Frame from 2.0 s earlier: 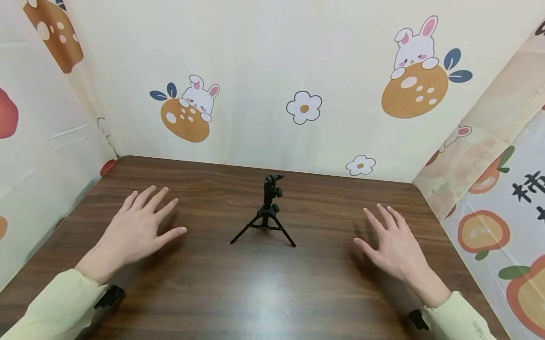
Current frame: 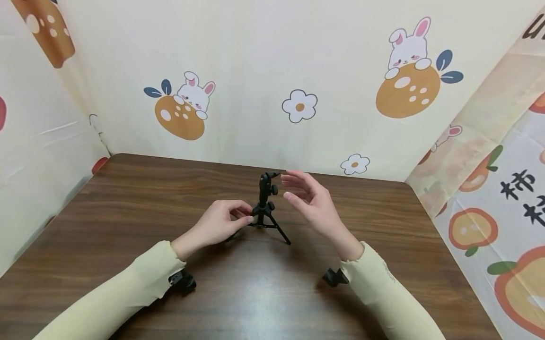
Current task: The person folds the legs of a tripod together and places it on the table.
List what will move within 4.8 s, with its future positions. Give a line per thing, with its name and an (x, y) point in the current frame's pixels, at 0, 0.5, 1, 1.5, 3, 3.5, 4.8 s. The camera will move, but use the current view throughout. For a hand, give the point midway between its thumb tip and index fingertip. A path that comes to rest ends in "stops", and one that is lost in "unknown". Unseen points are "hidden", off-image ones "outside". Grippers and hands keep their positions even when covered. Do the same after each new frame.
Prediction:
right hand: (285, 183) (268, 178) (263, 179) (263, 179) (264, 176) (269, 172) (274, 205)

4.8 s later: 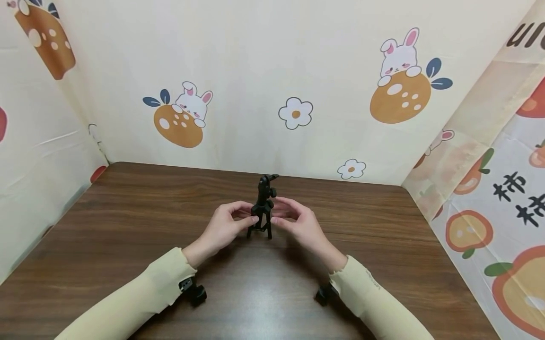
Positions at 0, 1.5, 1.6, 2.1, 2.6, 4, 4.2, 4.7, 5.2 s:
right hand: (272, 210) (267, 237) (267, 237) (268, 237) (268, 231) (267, 231) (267, 226) (264, 226) (268, 223)

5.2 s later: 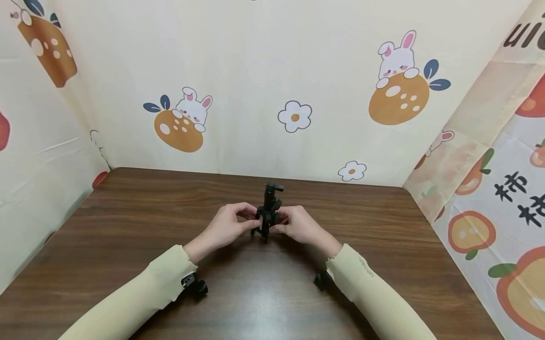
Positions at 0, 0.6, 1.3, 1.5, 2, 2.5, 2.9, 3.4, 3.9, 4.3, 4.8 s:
left hand: (260, 220) (259, 230) (265, 230) (265, 229) (265, 230) (263, 232) (266, 235) (264, 233) (268, 228) (263, 226) (267, 232)
right hand: (268, 226) (271, 232) (271, 239) stops

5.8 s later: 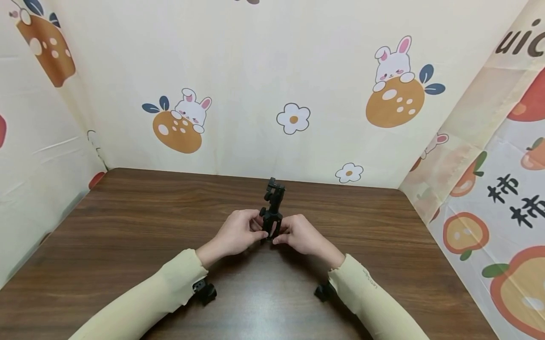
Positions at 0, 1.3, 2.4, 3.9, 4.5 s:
left hand: (266, 233) (264, 234) (262, 242) (245, 228) (244, 222)
right hand: (273, 242) (269, 232) (274, 205) (302, 214) (303, 217)

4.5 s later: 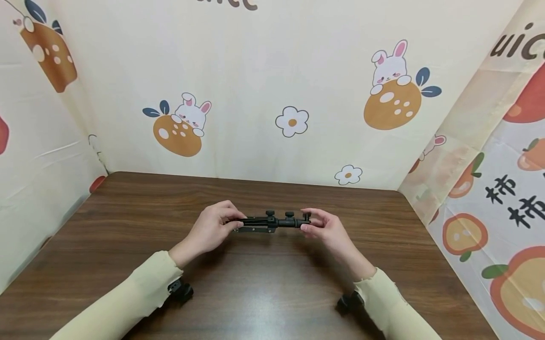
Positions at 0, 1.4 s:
right hand: (302, 219) (302, 232)

